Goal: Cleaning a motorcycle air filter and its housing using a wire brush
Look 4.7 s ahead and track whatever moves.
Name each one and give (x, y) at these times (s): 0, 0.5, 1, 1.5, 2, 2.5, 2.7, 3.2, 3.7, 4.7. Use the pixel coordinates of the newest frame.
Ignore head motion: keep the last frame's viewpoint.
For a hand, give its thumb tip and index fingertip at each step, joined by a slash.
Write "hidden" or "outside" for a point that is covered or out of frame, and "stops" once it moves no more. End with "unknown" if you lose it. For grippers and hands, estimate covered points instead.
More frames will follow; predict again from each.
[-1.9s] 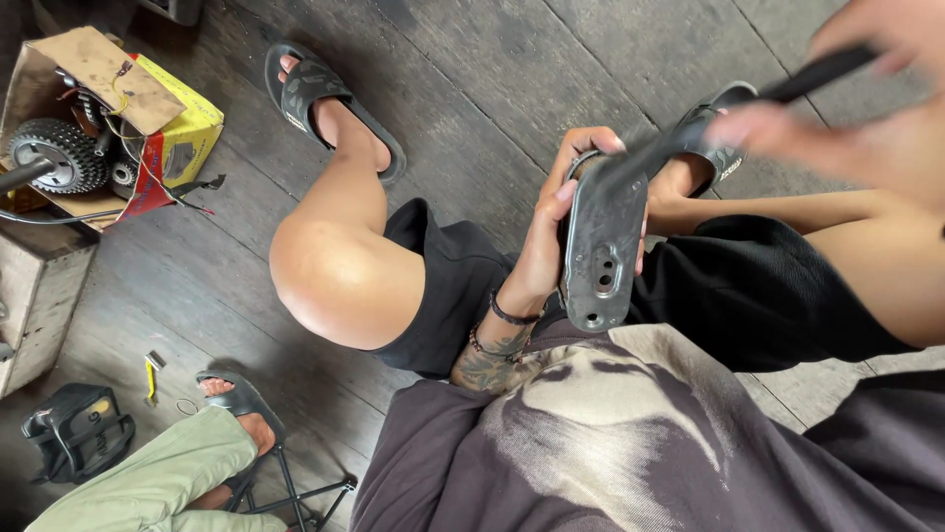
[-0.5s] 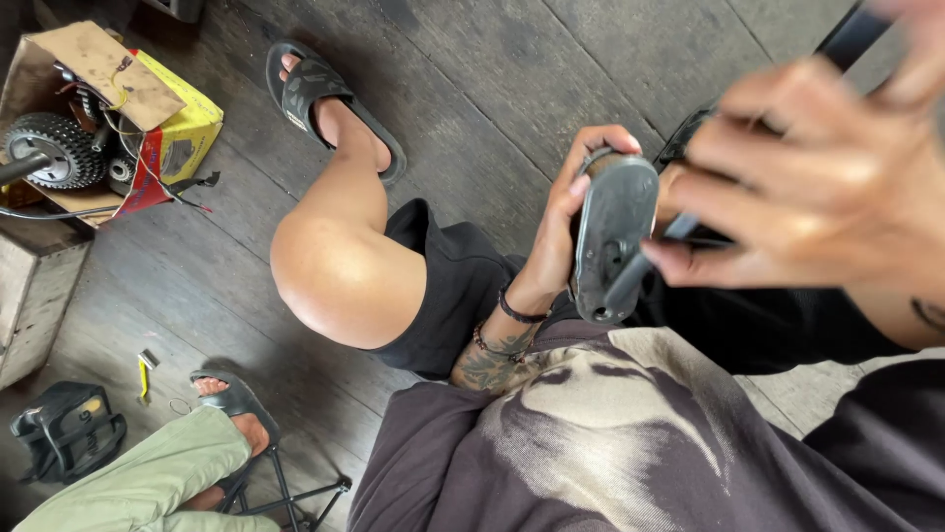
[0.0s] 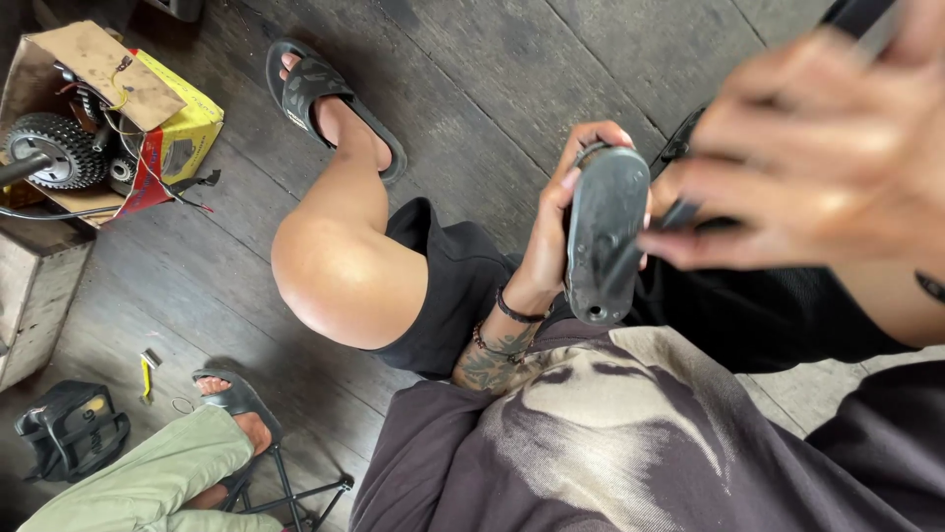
black-handled wire brush: (731, 163) (727, 155) (698, 173) (769, 131) (779, 101) (784, 102) (706, 175) (755, 153) (731, 188) (727, 194)
left hand: (581, 168)/(620, 148) (584, 166)/(630, 151) (586, 162)/(628, 146) (589, 160)/(632, 148) (575, 156)/(616, 140) (578, 158)/(619, 141) (591, 165)/(632, 146) (593, 162)/(637, 146) (599, 169)/(649, 150) (573, 181)/(617, 148)
right hand: (652, 232)/(676, 153) (630, 263)/(689, 179) (606, 254)/(671, 197) (640, 222)/(750, 174) (654, 192)/(755, 119) (651, 189)/(742, 121) (630, 260)/(682, 192) (661, 208)/(744, 140) (642, 268)/(673, 193) (641, 252)/(707, 178)

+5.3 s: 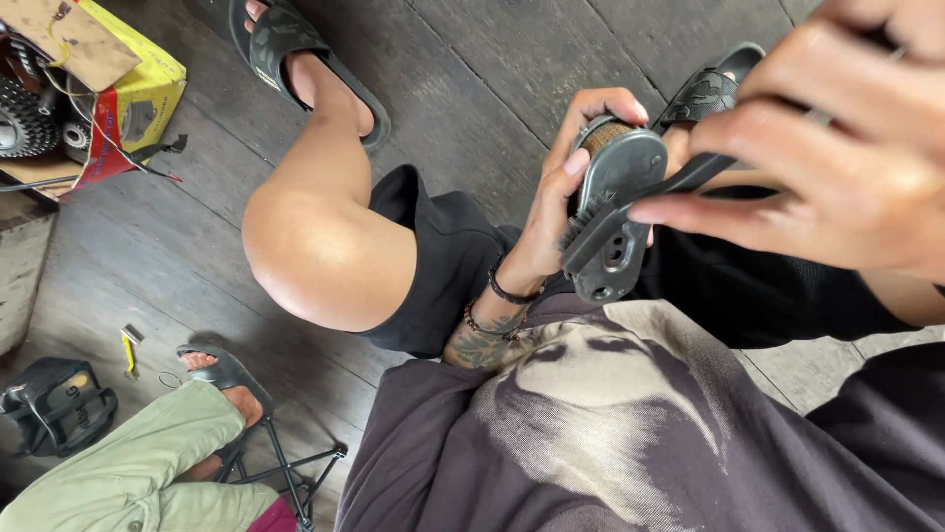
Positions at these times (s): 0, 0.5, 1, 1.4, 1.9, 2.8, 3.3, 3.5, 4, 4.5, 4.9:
oval metal air filter: (614, 207) (617, 197) (600, 195) (589, 200) (526, 171) (536, 172) (552, 174) (569, 183) (579, 186) (581, 188) (605, 194)
black-handled wire brush: (723, 157) (771, 158) (763, 144) (746, 163) (703, 220) (691, 233) (727, 246) (724, 254) (740, 256) (742, 246) (712, 231)
left hand: (584, 147)/(634, 122) (578, 168)/(647, 123) (558, 161)/(624, 119) (534, 143)/(600, 109) (461, 130)/(499, 86) (467, 126)/(513, 77) (487, 119)/(543, 80) (512, 125)/(572, 88) (536, 119)/(595, 94) (538, 120)/(599, 97) (561, 127)/(629, 103)
right hand: (621, 207)/(710, 138) (691, 201)/(736, 164) (698, 174)/(772, 105) (617, 239)/(676, 170) (612, 233)/(654, 188) (613, 258)/(667, 243) (650, 270)/(712, 261) (631, 282)/(702, 279) (664, 276)/(733, 260) (668, 264)/(745, 245) (662, 248)/(728, 213)

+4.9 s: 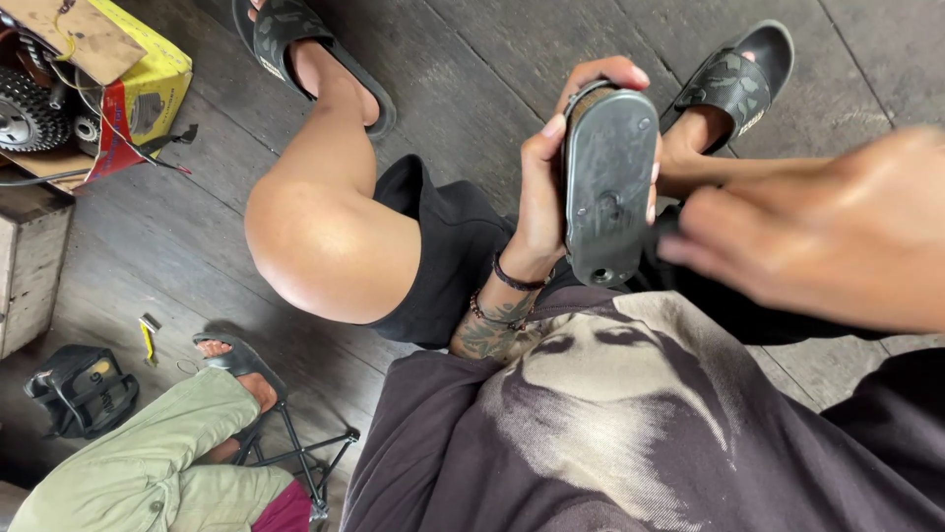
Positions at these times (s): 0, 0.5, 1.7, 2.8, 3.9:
black-handled wire brush: (723, 222) (743, 215) (769, 125) (776, 145) (738, 218)
left hand: (562, 114)/(635, 87) (564, 117)/(647, 93) (581, 123)/(658, 101) (569, 121)/(651, 108) (595, 115)/(671, 99)
right hand: (670, 239)/(741, 202) (661, 235)/(743, 228) (723, 130)/(743, 118) (736, 160)/(782, 151) (651, 268)/(705, 238)

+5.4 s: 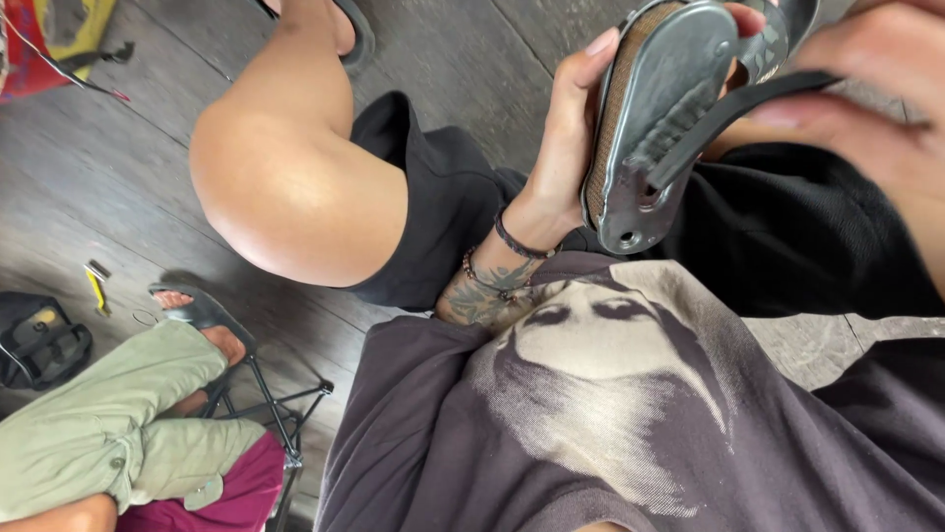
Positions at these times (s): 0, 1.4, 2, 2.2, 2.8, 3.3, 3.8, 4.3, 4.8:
oval metal air filter: (657, 123) (667, 119) (600, 31) (627, 61) (635, 49) (672, 55) (654, 49) (655, 57) (746, 64)
black-handled wire brush: (797, 84) (842, 134) outside (869, 133) (875, 83) (855, 93) (896, 80) (895, 75) (844, 126)
left hand: (614, 37)/(641, 64) (671, 63)/outside (499, 73)/outside (575, 137)/(512, 15) (582, 138)/(494, 43) (621, 151)/(540, 53) (609, 141)/(523, 43) (607, 143)/(530, 49) (749, 147)/(644, 65)
right hand: (748, 106)/(766, 78) (735, 150)/(860, 99) outside (856, 148)/(826, 115) (848, 86)/(879, 64) (832, 91)/(847, 72) (875, 67)/(904, 88) (866, 88)/(899, 91) (815, 144)/(845, 124)

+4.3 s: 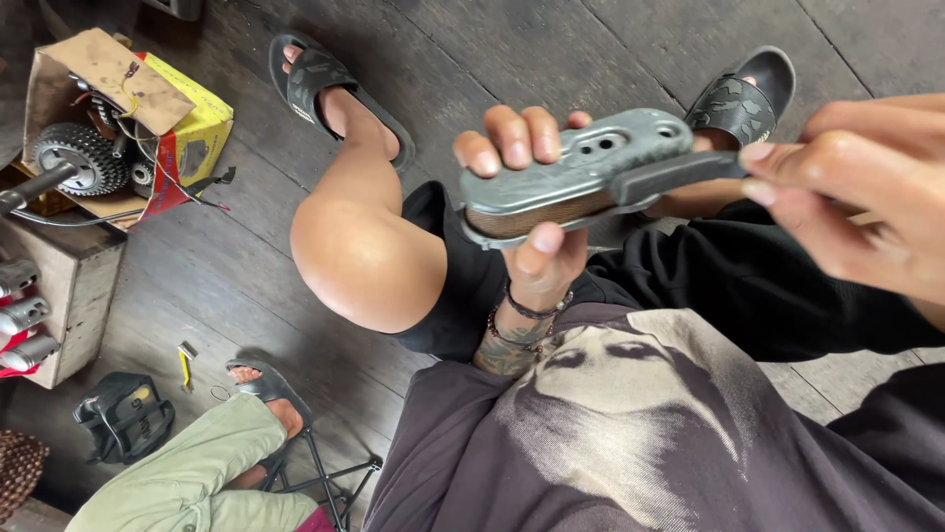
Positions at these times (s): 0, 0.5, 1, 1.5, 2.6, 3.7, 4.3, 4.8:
oval metal air filter: (574, 174) (630, 175) (594, 173) (608, 189) (657, 244) (648, 248) (652, 237) (650, 234)
black-handled wire brush: (760, 166) (717, 205) (740, 189) (777, 151) (784, 176) (800, 195) (786, 160) (773, 176)
left hand: (549, 230)/(496, 176) (642, 226)/(570, 179) (600, 220)/(529, 170) (593, 239)/(558, 129) (662, 212)/(711, 154) (643, 209)/(718, 172) (641, 202)/(714, 162) (646, 197)/(715, 160)
right hand: (742, 176)/(769, 175) (702, 219)/(717, 204) (732, 203)/(737, 186) (783, 184)/(760, 132) (731, 229)/(792, 180) (708, 274)/(773, 230) (708, 241)/(773, 201) (726, 242)/(731, 218)

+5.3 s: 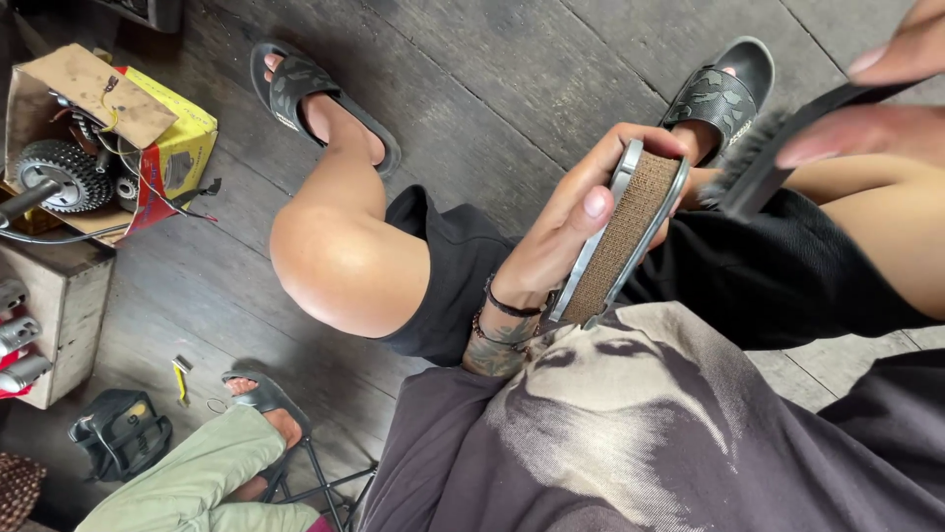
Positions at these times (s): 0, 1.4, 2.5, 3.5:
black-handled wire brush: hidden (767, 174) (840, 81) (794, 163)
left hand: (609, 195)/(686, 154) (612, 194)/(674, 142) (621, 171)/(689, 122) (644, 169)/(696, 135)

